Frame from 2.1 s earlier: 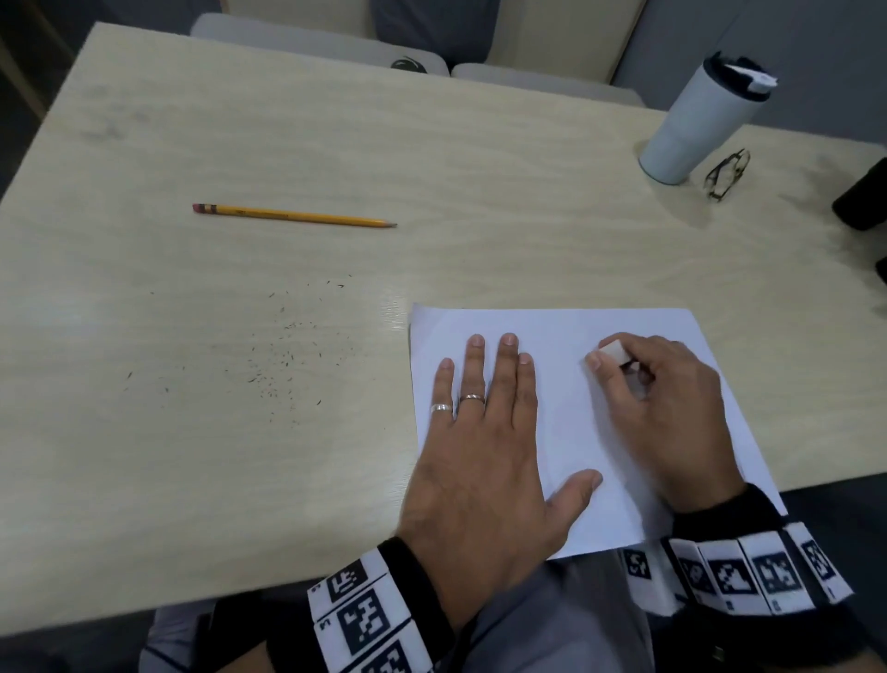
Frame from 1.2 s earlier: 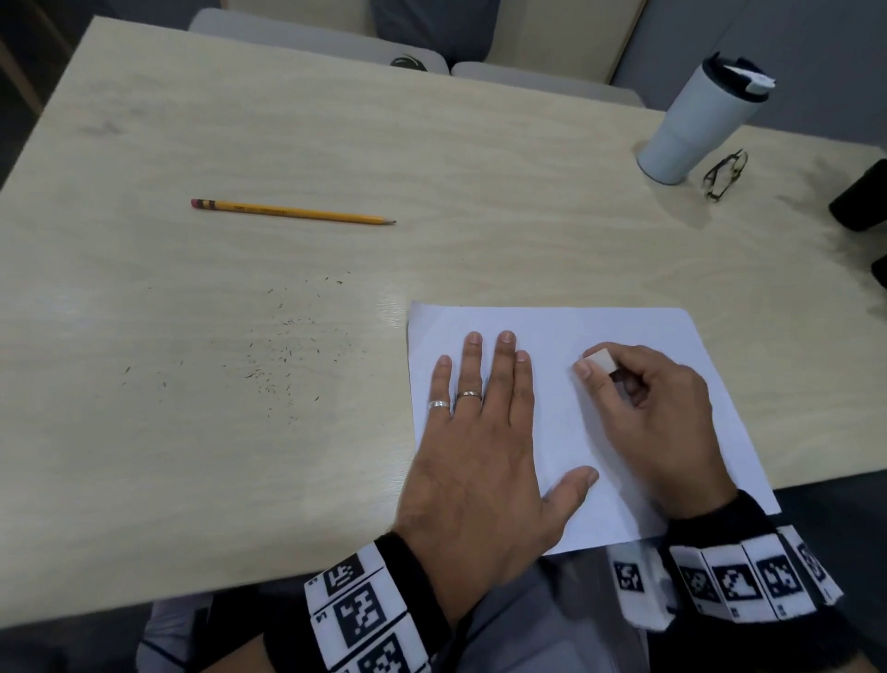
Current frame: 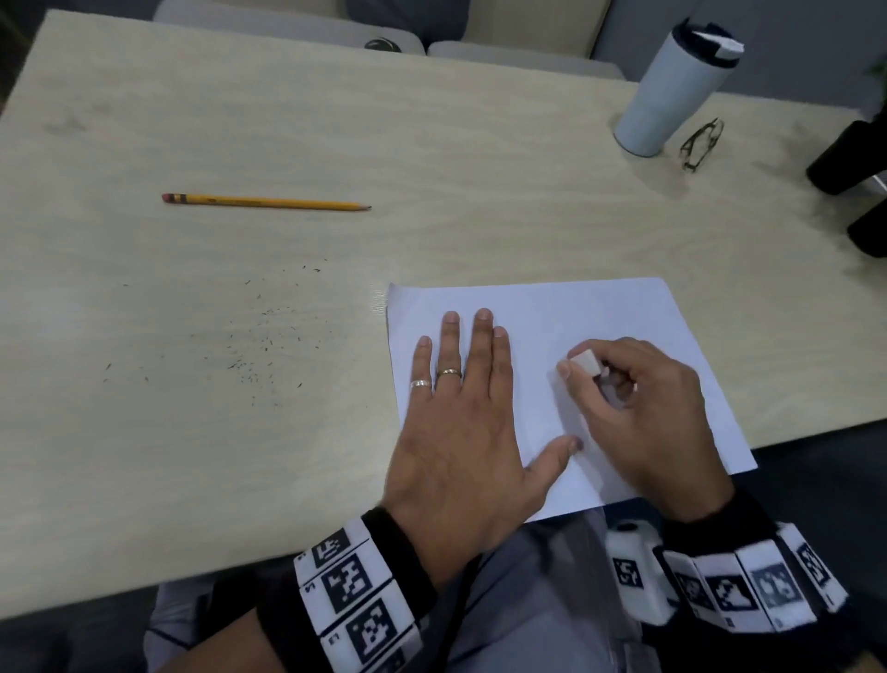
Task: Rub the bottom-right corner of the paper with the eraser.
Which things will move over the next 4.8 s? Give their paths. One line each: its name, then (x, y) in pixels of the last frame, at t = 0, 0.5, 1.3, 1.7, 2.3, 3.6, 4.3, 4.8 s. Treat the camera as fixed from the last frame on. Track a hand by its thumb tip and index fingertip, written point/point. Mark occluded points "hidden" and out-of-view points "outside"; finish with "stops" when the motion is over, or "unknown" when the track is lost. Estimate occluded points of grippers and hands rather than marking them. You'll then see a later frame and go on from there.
white eraser: (588, 364) (613, 360) (680, 327) (697, 328) (687, 330) (679, 330) (675, 334) (671, 342)
left hand: (567, 431)/(495, 331) (572, 440)/(496, 331) (557, 421)/(495, 336) (710, 477)/(698, 404) (673, 451)/(638, 353) (588, 486)/(601, 374) (568, 361)/(514, 267) (638, 401)/(602, 313)
right hand: (569, 369)/(569, 378) (593, 365)/(595, 375) (658, 323)/(651, 333) (684, 320)/(669, 326) (673, 316)/(663, 327) (662, 319)/(657, 329) (653, 327)/(651, 339) (648, 333)/(650, 345)

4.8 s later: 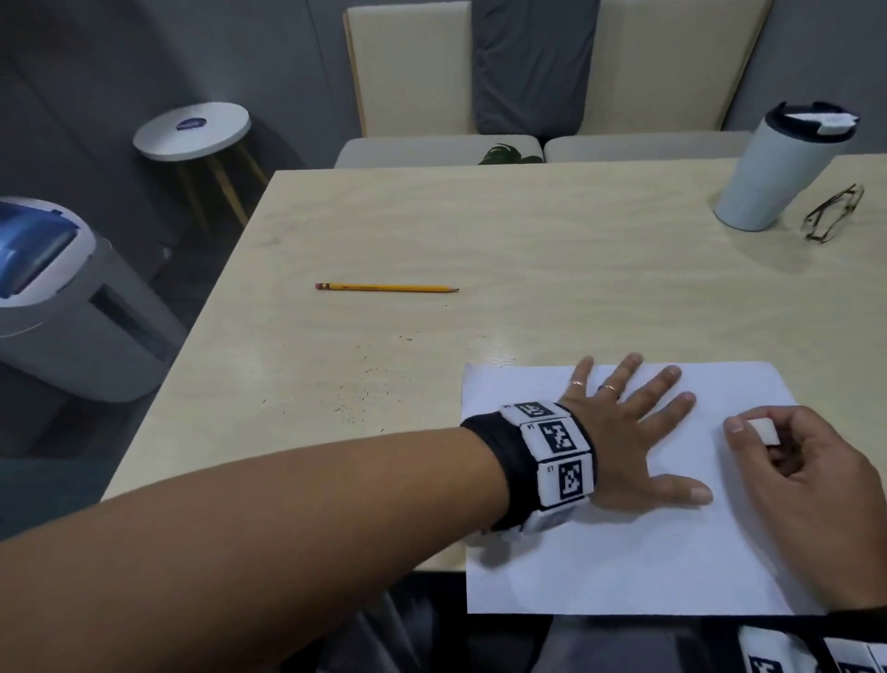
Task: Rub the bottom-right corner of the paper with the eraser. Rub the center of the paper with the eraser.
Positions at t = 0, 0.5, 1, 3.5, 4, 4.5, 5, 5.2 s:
white eraser: (764, 432) (764, 429) (766, 430) (762, 427) (799, 453) (734, 453) (672, 475) (728, 471)
white sheet of paper: (631, 475) (631, 475) (631, 475) (631, 475) (603, 460) (592, 454) stops
left hand: (712, 492)/(683, 393) (580, 424)/(526, 322) (534, 390)/(452, 307) (564, 508)/(500, 411) (578, 515)/(542, 453) (585, 497)/(549, 435) (611, 517)/(562, 410) (610, 517)/(561, 410)
right hand: (735, 419)/(738, 432) (735, 421)/(742, 423) (751, 424)/(753, 426) (734, 414)/(742, 423) (774, 449)/(778, 441) (713, 456)/(716, 453) (651, 485)/(660, 499) (705, 478)/(713, 490)

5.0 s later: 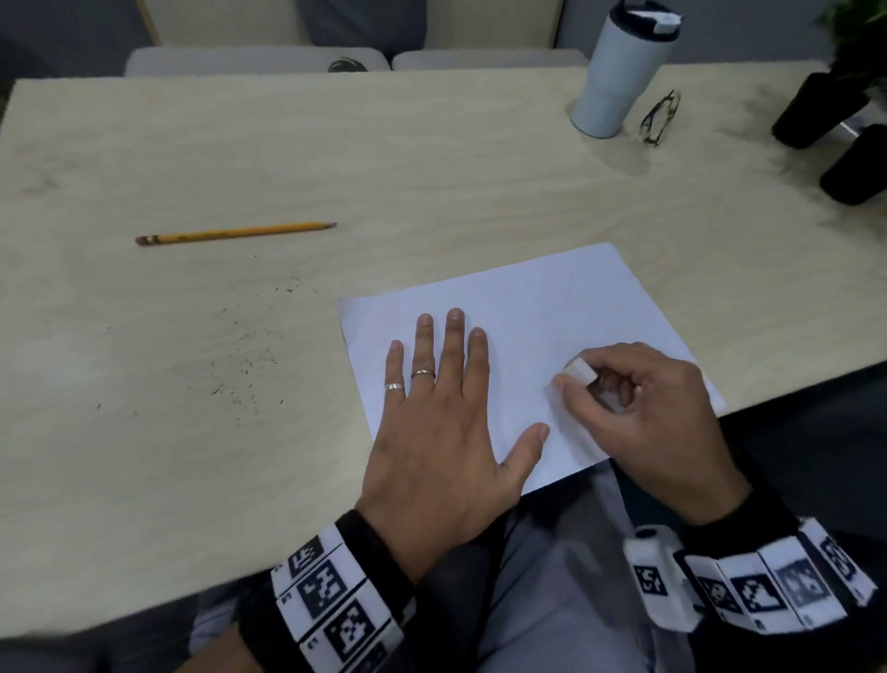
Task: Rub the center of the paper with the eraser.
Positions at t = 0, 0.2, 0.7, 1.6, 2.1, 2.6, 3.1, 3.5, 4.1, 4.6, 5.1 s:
white eraser: (581, 372) (621, 356) (608, 380) (642, 367) (611, 381) (621, 361) (632, 349) (630, 340) (608, 335) (580, 348) (610, 322)
right hand: (564, 385)/(574, 395) (604, 367)/(612, 376) (588, 393)/(600, 402) (619, 375)/(629, 387) (593, 389)/(602, 401) (603, 368)/(615, 381) (608, 358)/(618, 371) (610, 348)/(616, 360) (586, 345)/(592, 356) (561, 356)/(563, 361) (590, 331)/(595, 344)

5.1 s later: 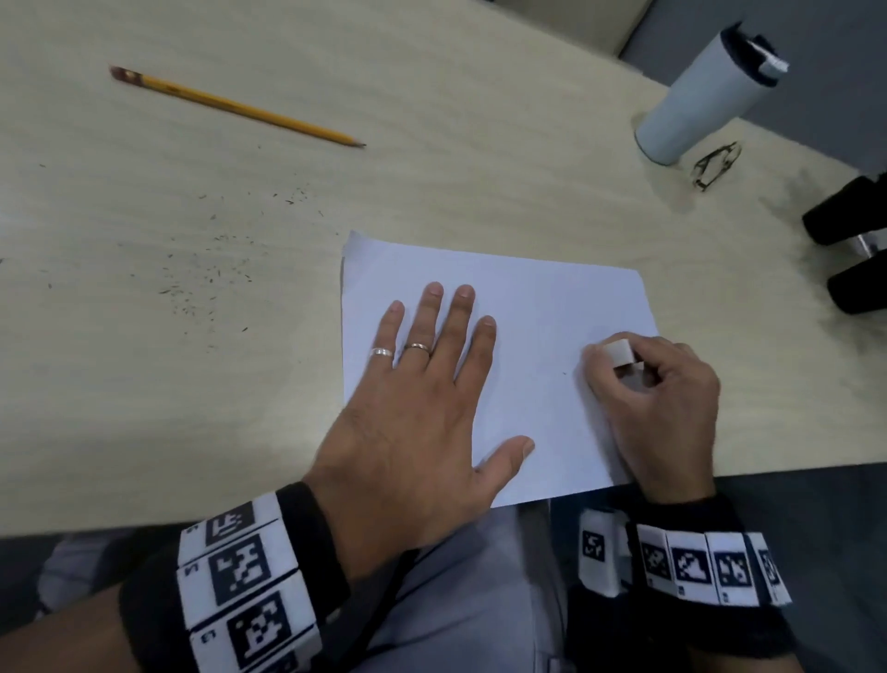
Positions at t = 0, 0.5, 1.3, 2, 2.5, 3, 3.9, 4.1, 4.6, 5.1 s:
white eraser: (618, 354) (568, 360) (606, 333) (595, 322) (596, 336) (578, 331) (696, 360) (710, 360) (710, 373) (709, 370)
left hand: (518, 435)/(475, 325) (514, 433)/(472, 327) (513, 435)/(469, 328) (515, 434)/(474, 321) (512, 446)/(475, 335) (511, 445)/(470, 339) (659, 492)/(642, 396) (669, 476)/(685, 400) (620, 441)/(597, 347) (591, 429)/(572, 329)
right hand: (594, 356)/(596, 372) (548, 362)/(553, 378) (588, 332)/(590, 359) (579, 321)/(581, 346) (573, 335)/(582, 366) (565, 327)/(574, 359) (708, 353)/(692, 364) (726, 353)/(700, 364) (702, 343)/(674, 357) (710, 355)/(669, 351)

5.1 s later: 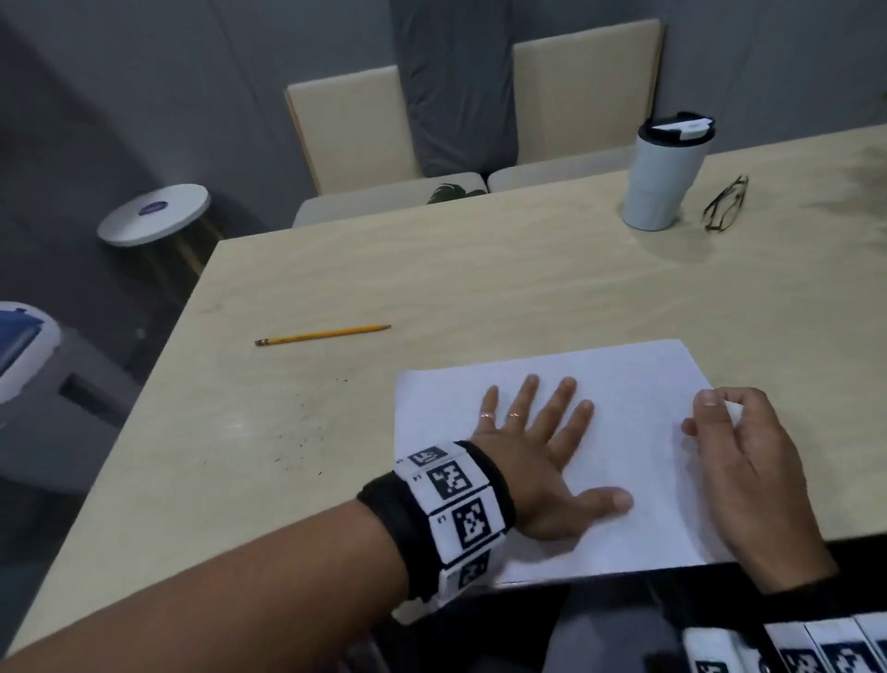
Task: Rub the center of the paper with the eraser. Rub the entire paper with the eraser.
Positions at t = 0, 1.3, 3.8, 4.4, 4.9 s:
white eraser: (733, 411) (720, 413) hidden (736, 435) (645, 488)
white sheet of paper: (550, 457) (550, 457) hidden (540, 472) (530, 466)
left hand: (624, 501)/(588, 407) (457, 448)/(417, 361) unknown

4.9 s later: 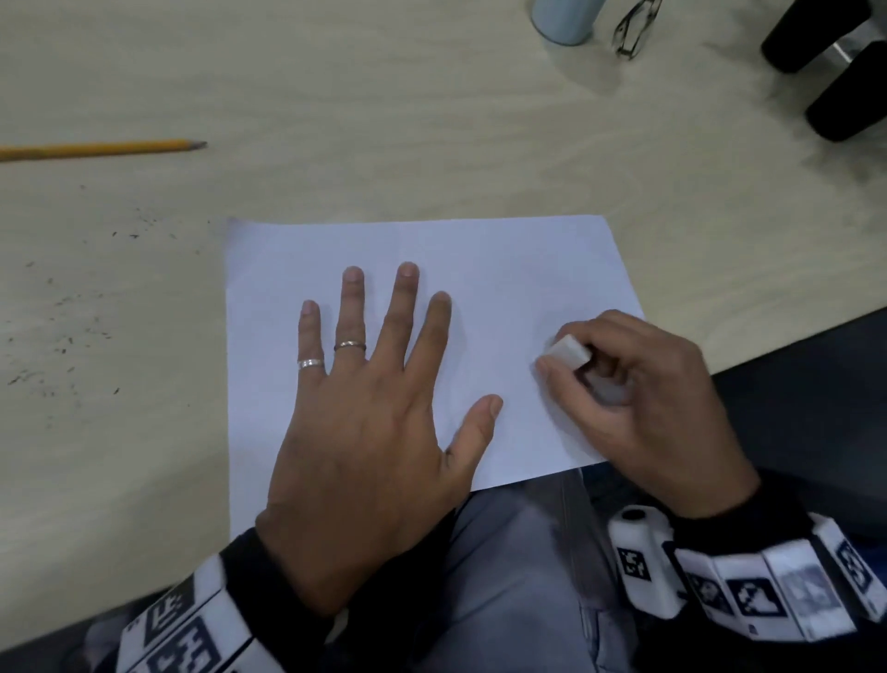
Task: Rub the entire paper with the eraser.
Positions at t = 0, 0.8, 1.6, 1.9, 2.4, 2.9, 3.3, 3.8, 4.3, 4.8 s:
white eraser: (568, 352) (616, 337) (598, 357) (577, 367) (557, 387) (580, 316) (538, 345) (616, 310) (588, 328) (589, 321)
right hand: (548, 363)/(562, 375) (594, 345)/(613, 373) (576, 367)/(592, 388) (553, 371)/(573, 394) (541, 386)/(558, 405) (563, 319)/(576, 346) (527, 347)/(545, 375) (594, 317)/(607, 342) (567, 333)/(583, 360) (568, 324)/(584, 353)

